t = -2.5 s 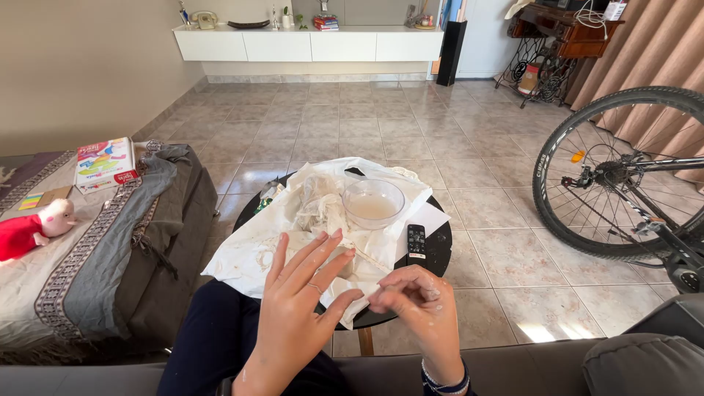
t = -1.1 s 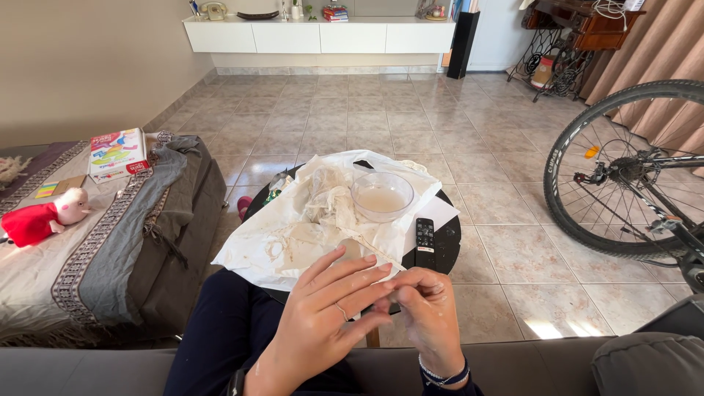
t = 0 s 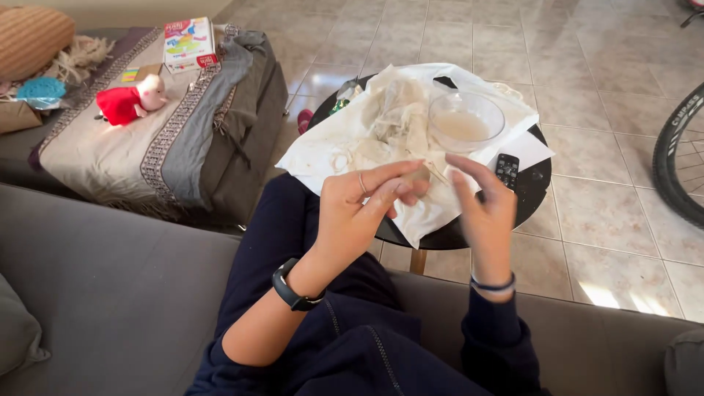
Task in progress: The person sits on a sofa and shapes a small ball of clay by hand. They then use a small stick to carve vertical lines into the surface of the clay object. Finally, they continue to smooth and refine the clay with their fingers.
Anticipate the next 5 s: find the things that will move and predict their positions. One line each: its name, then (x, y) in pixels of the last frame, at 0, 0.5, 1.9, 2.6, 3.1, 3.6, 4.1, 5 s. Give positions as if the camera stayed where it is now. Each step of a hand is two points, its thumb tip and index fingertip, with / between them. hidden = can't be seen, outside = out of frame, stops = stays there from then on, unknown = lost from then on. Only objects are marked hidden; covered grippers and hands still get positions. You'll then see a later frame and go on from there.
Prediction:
large clay ball: hidden hidden (475, 189) (440, 239) (443, 255) (461, 259) (471, 233) (467, 258)
small clay piece: (416, 176) (416, 187) (414, 184) hidden hidden hidden hidden (475, 221)
thin wooden stick: (437, 173) hidden (448, 190) stops
left hand: (400, 182)/(418, 164) (405, 191)/(413, 177) (416, 196)/(423, 177) (437, 219)/(444, 204) (448, 242)/(463, 228) (453, 309)/(478, 233) (457, 272)/(483, 204) (434, 254)/(459, 231)
right hand: (462, 169)/(452, 159) (400, 187)/(409, 159) (515, 178)/(486, 151) (497, 202)/(450, 178) (524, 232)/(478, 191) (545, 243)/(499, 205) (519, 201)/(482, 183) (547, 296)/(510, 226)

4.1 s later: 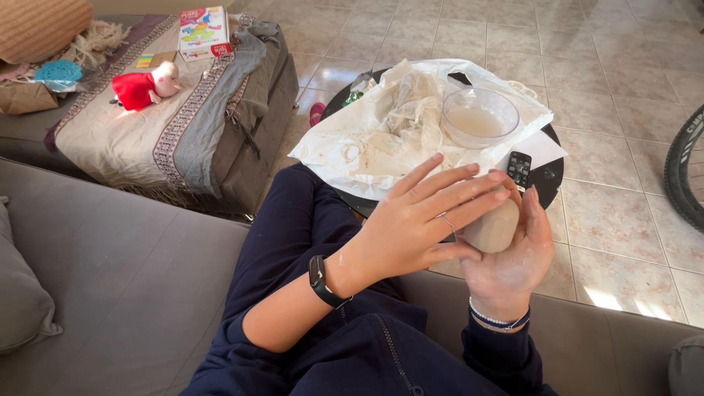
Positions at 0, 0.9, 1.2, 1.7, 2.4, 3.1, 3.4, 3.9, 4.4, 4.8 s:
large clay ball: (491, 223) (488, 244) (492, 261) (494, 270) (494, 302) (498, 293) (498, 275) (504, 287) (509, 292) (505, 300)
small clay piece: hidden (495, 212) (501, 234) (504, 242) (495, 278) (498, 268) hidden hidden hidden hidden
left hand: (473, 264)/(502, 195) (451, 244)/(479, 220) (461, 258)/(487, 245) (462, 255)/(483, 249) (459, 303)/(470, 289) (474, 302)/(481, 288) (476, 271)/(488, 287) (491, 287)/(517, 301) (480, 301)/(500, 270) (476, 301)/(485, 294)
right hand: (537, 194)/(500, 175) (569, 286)/(531, 216) (584, 312)/(512, 229) (619, 321)/(527, 243) (638, 343)/(499, 263) (638, 353)/(552, 256) (595, 358)/(544, 265) (571, 359)/(527, 259) (655, 358)/(544, 287) (618, 352)/(531, 257)

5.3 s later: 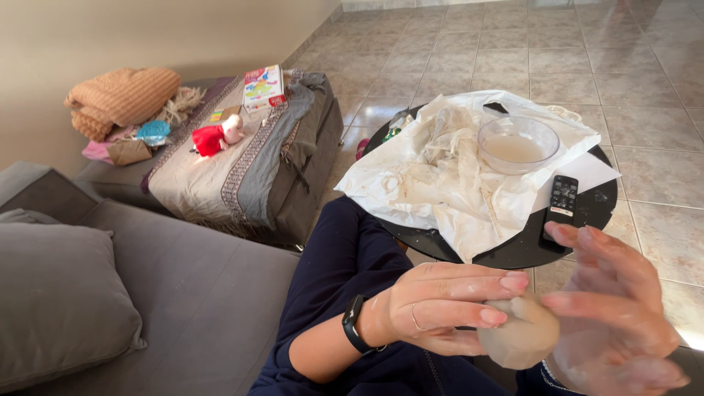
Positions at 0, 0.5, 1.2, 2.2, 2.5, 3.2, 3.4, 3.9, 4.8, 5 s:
large clay ball: (519, 330) (515, 301) (519, 302) (506, 270) (515, 261) (522, 280) (520, 293) (521, 305) (516, 304) (514, 303)
left hand: (502, 339)/(502, 311) (499, 309)/(505, 297) (502, 314)/(506, 296) (496, 296)/(475, 255) (504, 282)/(514, 271) (491, 277)/(507, 255) (497, 297)/(502, 275) (502, 308)/(504, 290) (500, 313)/(498, 285) (496, 311)/(495, 285)
right hand: (671, 375)/(555, 295) (591, 366)/(532, 271) outside/(571, 332) (599, 334)/(551, 268) (510, 312)/(576, 219) (570, 292)/(540, 198) (566, 305)/(547, 205) (619, 338)/(539, 269) (649, 324)/(527, 270) (649, 317)/(527, 260)

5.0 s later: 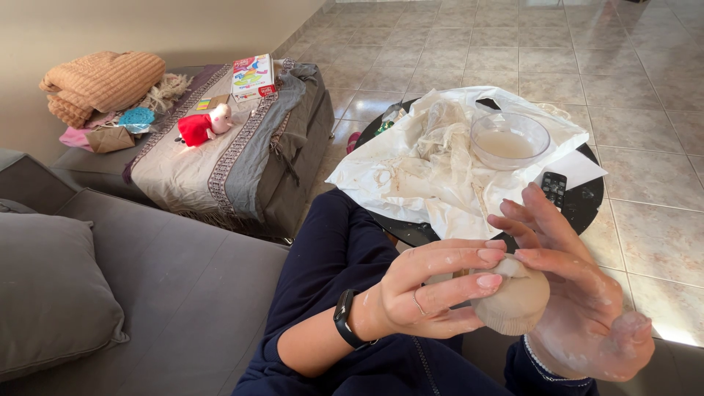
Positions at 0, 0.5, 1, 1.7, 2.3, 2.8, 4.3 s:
large clay ball: (512, 296) (503, 291) (508, 289) (521, 296) (516, 289) (513, 291) (512, 270)
left hand: (493, 304)/(494, 278) (485, 299)/(485, 270) (484, 291)/(492, 272) (492, 291)/(509, 281) (488, 287)/(502, 268) (488, 294)/(498, 271) (489, 271)/(468, 266)
right hand: (646, 310)/(525, 254) (678, 313)/(559, 257) (602, 358)/(534, 265) outside/(576, 282) (653, 388)/(531, 281) (673, 384)/(532, 267) (559, 343)/(501, 247)

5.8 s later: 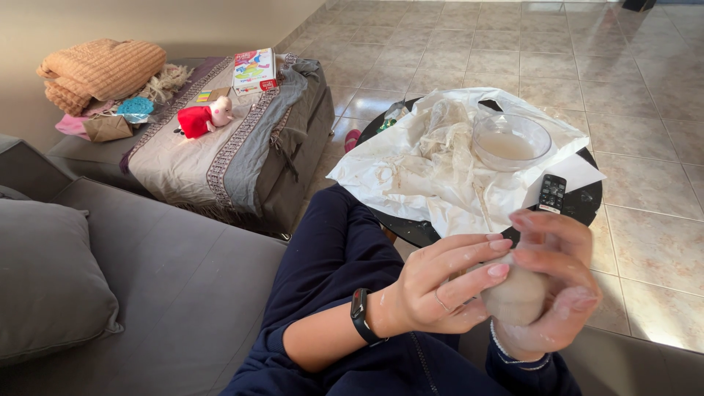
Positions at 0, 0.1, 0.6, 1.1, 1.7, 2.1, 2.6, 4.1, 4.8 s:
large clay ball: (515, 289) (516, 289) (519, 288) (523, 289) (524, 300) (525, 302) (478, 240) (492, 220) (455, 196)
left hand: (493, 283)/(501, 263) (497, 285)/(503, 261) (492, 284)/(506, 265) (497, 284)/(510, 263) (492, 289)/(509, 273) (497, 293)/(508, 275) (471, 256)/(453, 209) (501, 247)/(482, 195) (460, 217)/(446, 165)
right hand: (590, 296)/(511, 255) (602, 298)/(523, 263) (616, 302)/(514, 245) (610, 294)/(519, 253) (636, 337)/(591, 261) (638, 346)/(583, 289) (520, 294)/(502, 203) (552, 238)/(522, 193) (478, 229)/(495, 186)

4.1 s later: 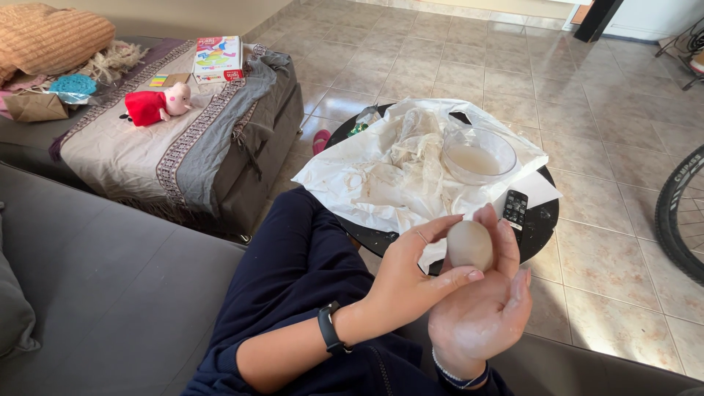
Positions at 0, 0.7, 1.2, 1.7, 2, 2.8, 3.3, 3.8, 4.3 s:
large clay ball: (470, 246) (434, 220) (436, 228) (425, 222) (440, 249) (460, 273) (498, 255) (444, 227) (462, 244)
left hand: (478, 278)/(461, 219) (438, 244)/(425, 185) (449, 259)/(445, 200) (438, 249)/(423, 184) (441, 273)/(436, 191) (458, 288)/(468, 221) (479, 325)/(477, 200) (460, 270)/(415, 176) (468, 289)/(449, 196)
right hand: (530, 271)/(501, 220) (457, 259)/(475, 212) (463, 235)/(434, 215) (483, 252)/(435, 205) (432, 310)/(479, 216) (429, 317)/(485, 243) (496, 292)/(519, 211) (486, 245)/(456, 188) (481, 279)/(488, 215)

